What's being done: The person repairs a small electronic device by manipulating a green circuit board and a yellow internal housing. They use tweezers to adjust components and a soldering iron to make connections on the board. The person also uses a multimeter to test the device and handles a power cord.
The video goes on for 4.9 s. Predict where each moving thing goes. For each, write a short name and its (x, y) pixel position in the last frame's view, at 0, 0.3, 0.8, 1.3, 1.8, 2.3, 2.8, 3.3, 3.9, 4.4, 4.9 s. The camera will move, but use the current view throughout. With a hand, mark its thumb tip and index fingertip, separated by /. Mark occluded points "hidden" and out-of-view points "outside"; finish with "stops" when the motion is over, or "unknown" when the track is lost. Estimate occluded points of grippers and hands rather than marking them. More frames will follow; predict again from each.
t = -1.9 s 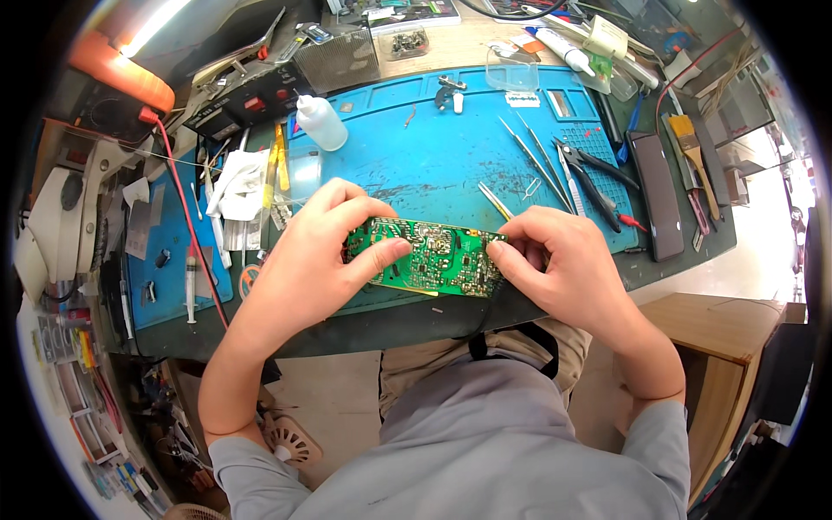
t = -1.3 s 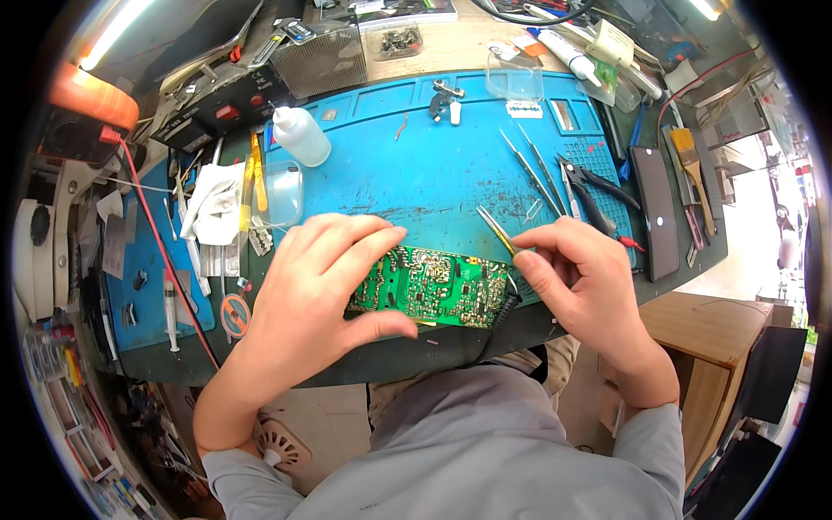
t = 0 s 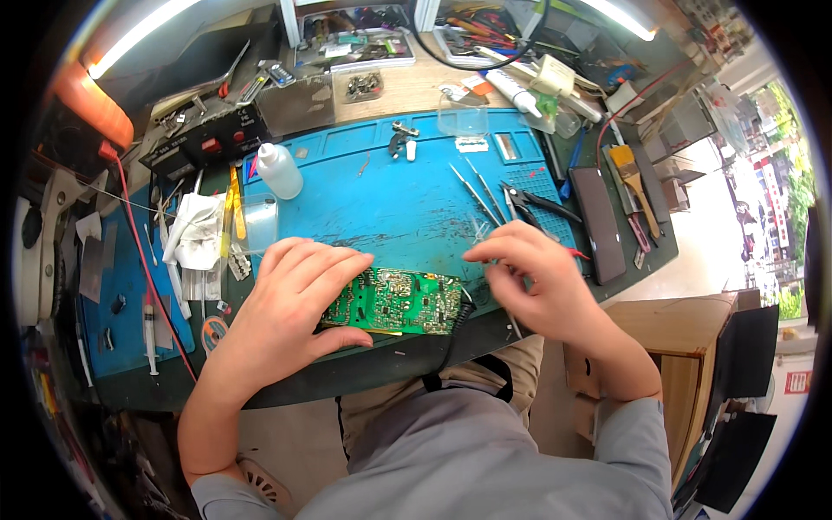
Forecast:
steel tweezers with yellow label: (504, 302) (506, 285) (510, 242) (431, 250) stops
right hand: (495, 271)/(475, 257) (476, 330)/(463, 286) (492, 251)/(474, 221) (495, 242)/(497, 227) (471, 273)/(453, 264) (462, 255)/(452, 239) (429, 319)/(417, 302) (427, 320)/(416, 303) (438, 319)/(417, 305) (437, 321)/(417, 306) (431, 321)/(419, 309)

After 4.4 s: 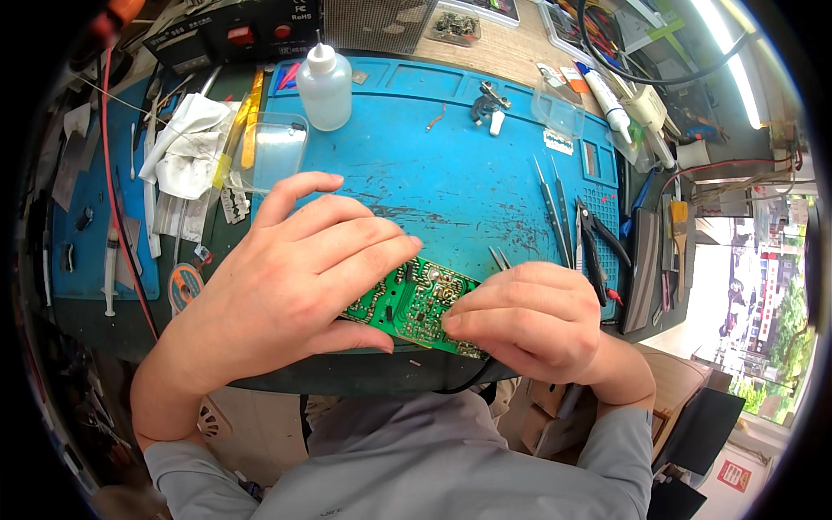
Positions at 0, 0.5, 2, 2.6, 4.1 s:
green circuit board with yellow components: (416, 303) (416, 302) (417, 302) (415, 302) (433, 322)
right hand: (471, 339)/(459, 320) (464, 336)/(460, 324) (465, 334)/(462, 322) (466, 339)/(461, 329) (547, 195)/(554, 186)

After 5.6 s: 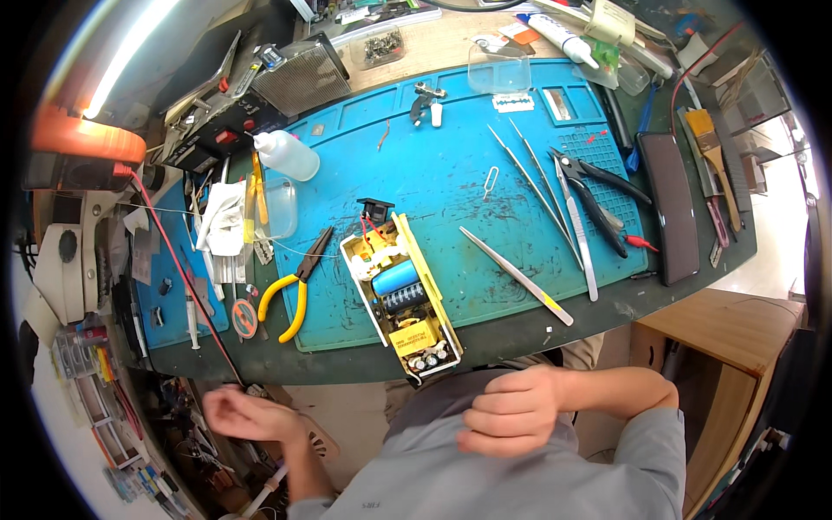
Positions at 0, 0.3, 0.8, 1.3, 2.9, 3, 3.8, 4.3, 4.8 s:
red multimeter probe: hidden hidden (370, 433) (603, 419) (342, 392) (342, 392) (373, 363) (375, 357) (363, 360)
black multimeter probe: hidden hidden (362, 433) (609, 471) (518, 348) (518, 348) (518, 322) (518, 315) (523, 324)
left hand: (238, 392)/(219, 392) (292, 371)/(286, 364) (147, 474)/(147, 470) (268, 396)/(266, 383) (400, 356)/(393, 339) (400, 356)/(394, 339) (403, 345)/(401, 327) (408, 341)/(404, 325) (399, 338)/(396, 322)
right hand: (464, 431)/(463, 425) (441, 420)/(428, 412) (388, 431)/(375, 421) (586, 452)/(596, 376) (440, 339)/(451, 317) (440, 338)/(451, 317) (456, 316)/(467, 310) (461, 309)/(470, 308) (456, 313)/(461, 310)

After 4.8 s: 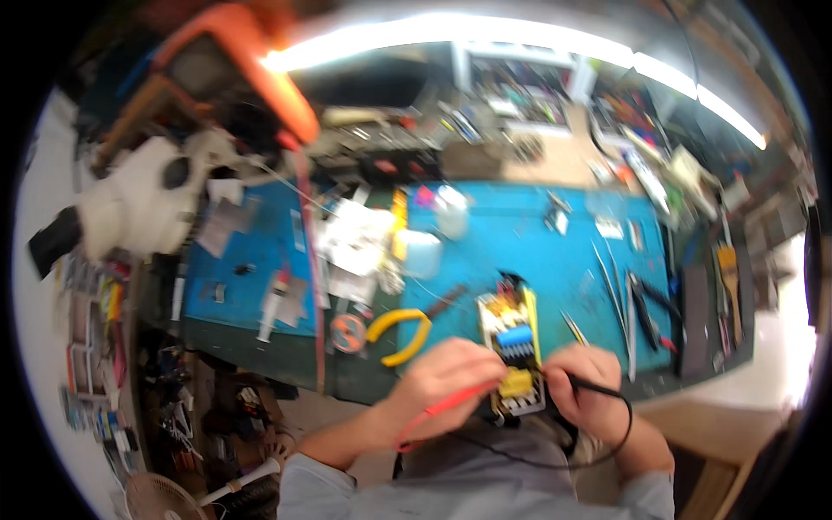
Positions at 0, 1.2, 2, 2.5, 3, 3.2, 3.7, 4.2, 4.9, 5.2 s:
steel tweezers with yellow label: (576, 330) (576, 330) (603, 363) (593, 377) (585, 379) (586, 382) (585, 384) (603, 377) (591, 369) (564, 383)
red multimeter probe: (460, 396) (367, 441) hidden hidden hidden hidden hidden hidden hidden hidden
black multimeter probe: (589, 386) (373, 431) hidden hidden hidden hidden hidden hidden hidden hidden
left hand: (492, 384)/(503, 370) (350, 427)/(364, 424) (482, 457)/(476, 418) (500, 439)/(498, 378) (503, 436)/(496, 376) (504, 435)/(495, 377) (498, 443)/(489, 381) (505, 437)/(494, 383) (508, 423)/(477, 356) (493, 406)/(464, 352)
right hand: (543, 372)/(548, 370) (579, 388)/(575, 359) (567, 385)/(558, 364) (549, 386)/(549, 368) (539, 389)/(540, 372) (539, 389)/(540, 371) (540, 391)/(539, 371) (554, 387)/(554, 363) (559, 361)/(559, 342) (523, 413)/(549, 373)

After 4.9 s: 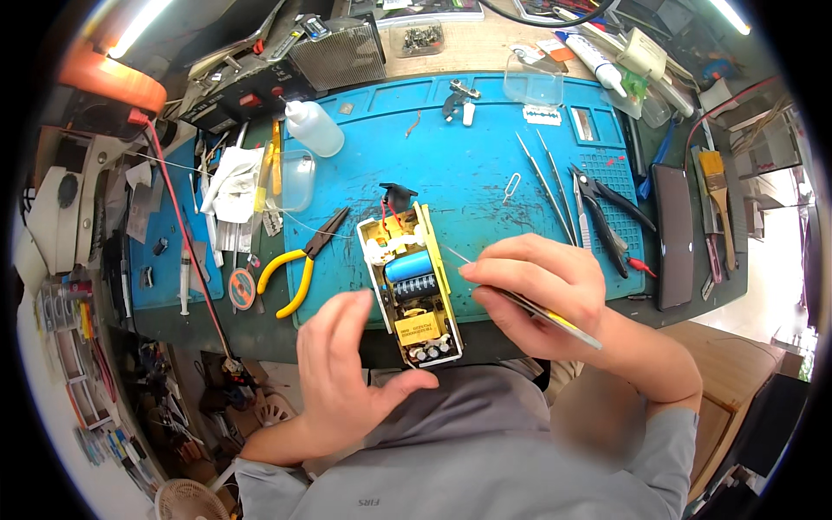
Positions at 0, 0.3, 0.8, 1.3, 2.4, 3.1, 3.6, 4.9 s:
green circuit board with yellow components: (410, 281) (411, 280) (418, 289) (410, 298) (481, 304) (480, 294) stops
steel tweezers with yellow label: (529, 303) (494, 323) (511, 352) (512, 367) hidden hidden hidden hidden
left hand: (432, 372)/(368, 294) (415, 350)/(361, 289) (424, 374)/(345, 322) (425, 380)/(339, 325) (492, 406)/(479, 360) (491, 399)/(467, 347) (492, 401)/(464, 356) (491, 400)/(456, 356)
right hand: (483, 292)/(472, 268) (444, 361)/(467, 310) (433, 370)/(465, 349) (434, 380)/(467, 361) (533, 334)/(479, 285) (533, 323)/(474, 282) stops

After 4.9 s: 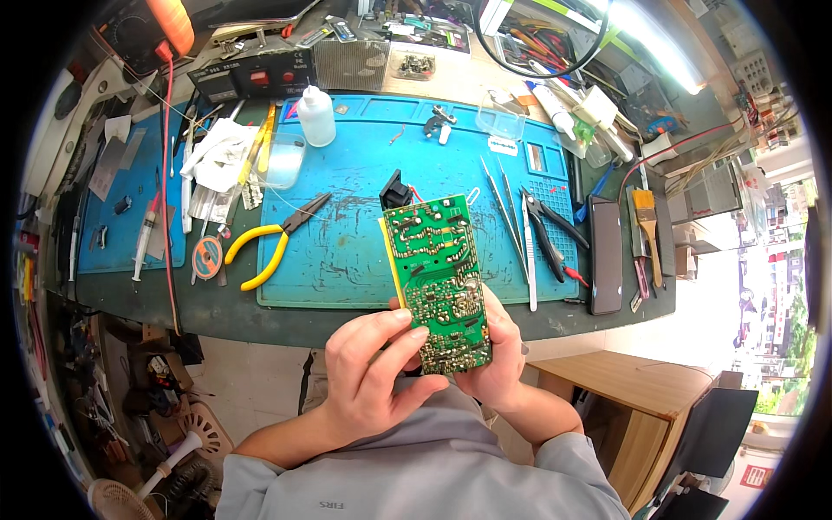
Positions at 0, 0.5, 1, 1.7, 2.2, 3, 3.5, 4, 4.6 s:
left hand: (449, 380)/(420, 331) (451, 385)/(416, 333) (445, 374)/(429, 321) (430, 372)/(414, 324) (424, 371)/(415, 331) (417, 361)/(413, 333) (412, 358)/(411, 333) (420, 360)/(417, 333) (423, 365)/(416, 335)

